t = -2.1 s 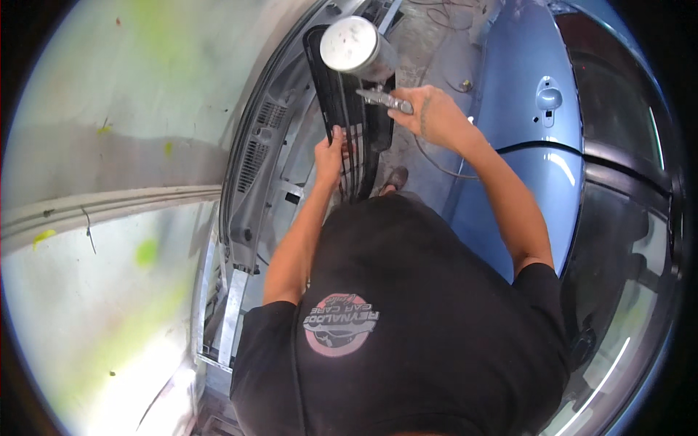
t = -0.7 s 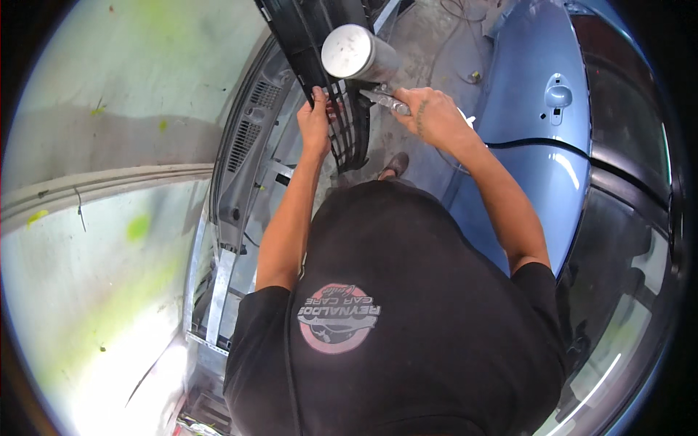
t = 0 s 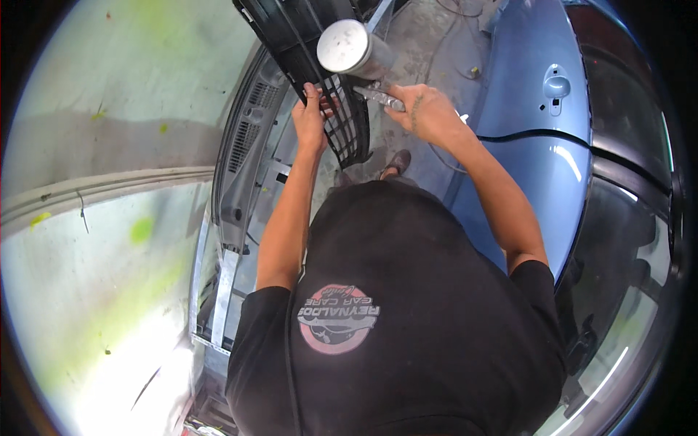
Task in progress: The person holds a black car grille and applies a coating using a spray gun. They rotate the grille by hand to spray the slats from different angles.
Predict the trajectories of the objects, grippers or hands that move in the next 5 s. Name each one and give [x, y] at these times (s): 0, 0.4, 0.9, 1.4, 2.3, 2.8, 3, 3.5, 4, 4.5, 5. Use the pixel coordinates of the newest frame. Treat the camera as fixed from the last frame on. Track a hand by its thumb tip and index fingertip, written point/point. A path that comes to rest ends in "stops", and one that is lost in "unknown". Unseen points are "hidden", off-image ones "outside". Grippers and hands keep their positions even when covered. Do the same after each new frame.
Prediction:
black car grille: [321, 74] [318, 74] [326, 68] [342, 70] [312, 51] [310, 46] [310, 41] [310, 36] [322, 50] [354, 69] [362, 79]
silver spray gun with paint cup: [369, 81] [368, 87] [363, 65] [363, 71] [381, 101] [374, 110] [358, 98] [344, 89] [349, 63] [364, 23] [366, 26]
left hand: [309, 84]/[325, 93] [304, 81]/[321, 90] [312, 80]/[328, 89] [326, 77]/[335, 82] [286, 50]/[315, 53] [276, 46]/[312, 47] [278, 49]/[313, 49] [289, 55]/[324, 50] [298, 59]/[333, 58] [327, 74]/[350, 84] [335, 82]/[354, 94]
right hand: [391, 110]/[391, 95] [391, 111]/[393, 98] [381, 100]/[382, 83] [385, 101]/[385, 85] [396, 130]/[398, 117] [388, 142]/[389, 126] [371, 133]/[371, 114] [365, 122]/[365, 103] [366, 101]/[368, 81] [379, 64]/[380, 47] [391, 69]/[393, 52]

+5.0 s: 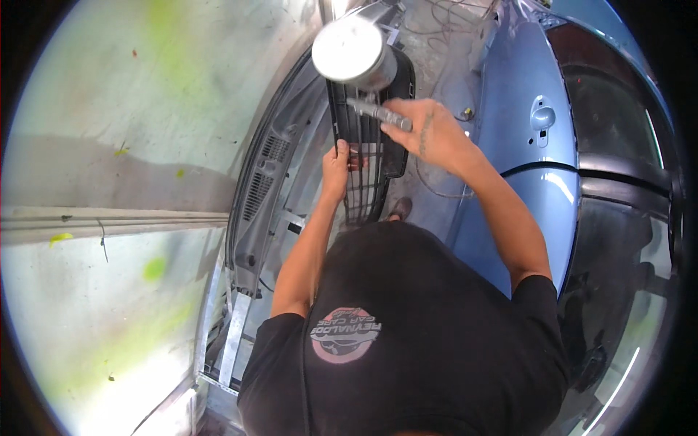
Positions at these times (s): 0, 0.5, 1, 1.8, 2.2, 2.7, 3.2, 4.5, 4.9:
silver spray gun with paint cup: [366, 89] [383, 65] [385, 38] [387, 59] [386, 58] [383, 69] [376, 89] [387, 76] [392, 68]
left hand: [340, 139]/[357, 150] [344, 142]/[361, 152] [351, 144]/[365, 156] stops
right hand: [390, 128]/[391, 112] [398, 102]/[400, 86] [398, 77]/[405, 61] [405, 97]/[409, 81] [405, 97]/[408, 83] [404, 106]/[410, 85] [401, 124]/[402, 103] [409, 105]/[411, 89] [409, 100]/[411, 86]

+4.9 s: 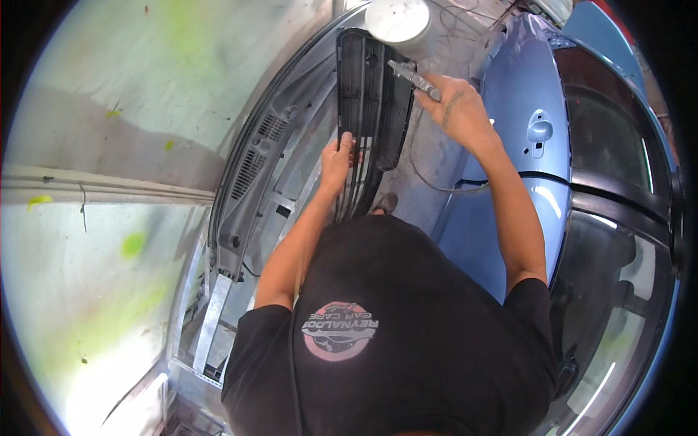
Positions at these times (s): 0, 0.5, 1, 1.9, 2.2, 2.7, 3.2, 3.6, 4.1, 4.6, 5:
black car grille: [369, 122] [361, 120] [359, 119] [353, 124] [349, 124] [344, 121] [334, 116] [329, 107] [341, 97] [341, 91] [347, 92]
silver spray gun with paint cup: [407, 59] [396, 87] [395, 102] [385, 125] [378, 130] [379, 132] [374, 142] [382, 150] [391, 151] [395, 153] [400, 139]
left hand: [346, 133]/[355, 144] [338, 130]/[350, 142] [339, 130]/[351, 140] [334, 130]/[343, 142] [330, 128]/[340, 139] [326, 127]/[337, 137] [316, 119]/[330, 130] [307, 104]/[329, 116] [325, 98]/[343, 108] [322, 90]/[343, 99] [326, 99]/[349, 110]
right hand: [420, 93]/[423, 79] [414, 120]/[417, 106] [416, 132]/[419, 117] [408, 154]/[408, 138] [402, 157]/[401, 143] [397, 159]/[397, 143] [393, 168]/[392, 154] [393, 179]/[396, 166] [393, 178]/[398, 165] [394, 181]/[400, 169] [399, 170]/[403, 156]

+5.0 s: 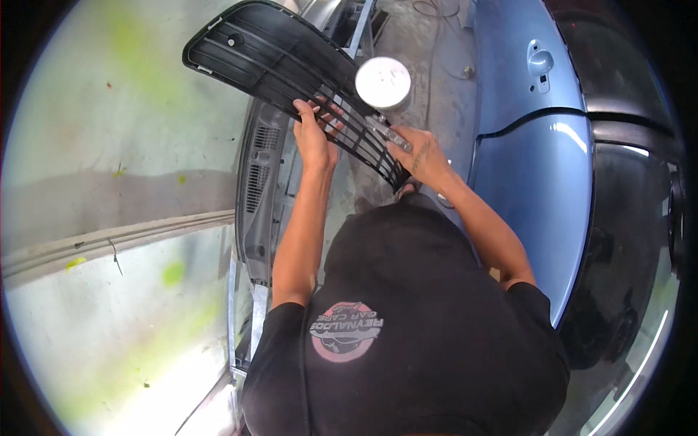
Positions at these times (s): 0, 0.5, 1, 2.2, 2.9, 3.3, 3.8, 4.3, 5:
black car grille: [314, 85] [338, 98] [341, 107] [297, 65] [317, 11] [357, 45] [361, 42] [351, 37] [336, 45]
silver spray gun with paint cup: [385, 113] [365, 108] [371, 105] [429, 104] [454, 76] [424, 94] [432, 89] [429, 79] [414, 100]
left hand: [295, 99]/[323, 101] [332, 110]/[342, 113] [335, 115]/[345, 122] [234, 36]/[266, 37] [301, 12]/outside [350, 49]/[356, 45] [374, 65]/[373, 51] [343, 42]/[344, 31] [321, 40]/[326, 34]
right hand: [392, 145]/[394, 129] [387, 142]/[388, 125] [385, 136]/[386, 118] [421, 140]/[425, 124] [441, 112]/[446, 96] [428, 128]/[431, 112] [432, 122]/[435, 107] [430, 113]/[434, 103] [422, 133]/[425, 123]

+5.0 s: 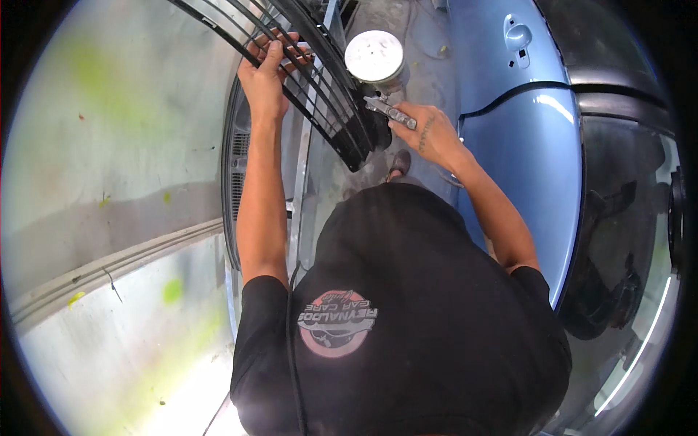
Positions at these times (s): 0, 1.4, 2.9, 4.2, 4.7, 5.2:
black car grille: [292, 46] [282, 39] [286, 53] [279, 66] [279, 68] [286, 71]
silver spray gun with paint cup: [382, 90] [344, 116] [360, 118] [369, 103] [370, 106] [373, 95]
left hand: [275, 43]/[281, 35] [267, 37]/[276, 28] [261, 39]/[263, 33] [243, 48]/[243, 39] [245, 53]/[247, 49] [255, 57]/[261, 52]
right hand: [394, 123]/[396, 112] [366, 144]/[366, 129] [370, 144]/[374, 129] [374, 134]/[378, 120] [378, 136]/[382, 121] [372, 124]/[378, 110]

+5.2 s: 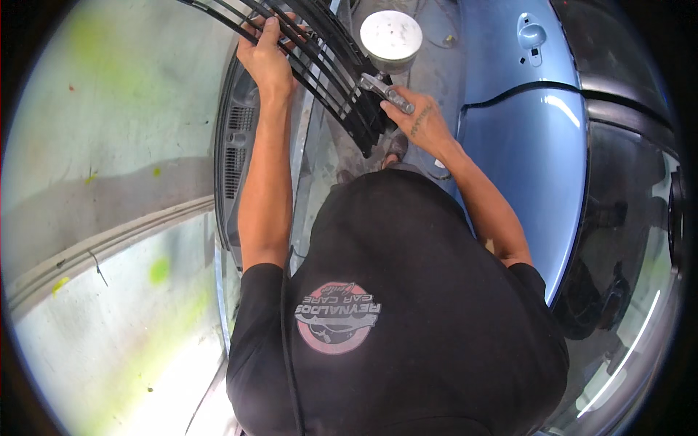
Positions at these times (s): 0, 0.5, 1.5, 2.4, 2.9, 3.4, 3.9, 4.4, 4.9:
black car grille: [301, 39] [304, 41] [307, 47] outside [229, 13] [205, 93] [217, 117] [218, 120] [199, 112]
silver spray gun with paint cup: [388, 74] [396, 74] [406, 100] [421, 89] [431, 76] [421, 70] [402, 71] [393, 71] [396, 71]
left hand: [270, 22]/[276, 18] [276, 24]/[283, 19] [275, 24]/[281, 19] outside [213, 25]/[219, 18] [155, 120]/[162, 84] [179, 147]/[172, 110] [183, 151]/[175, 119] [175, 138]/[166, 107]
right hand: [385, 104]/[390, 90] [393, 104]/[399, 90] [406, 130]/[414, 116] [407, 116]/[414, 108] [412, 100]/[418, 114] [407, 99]/[411, 105] [403, 105]/[406, 111] [394, 105]/[396, 108] [394, 102]/[399, 109]

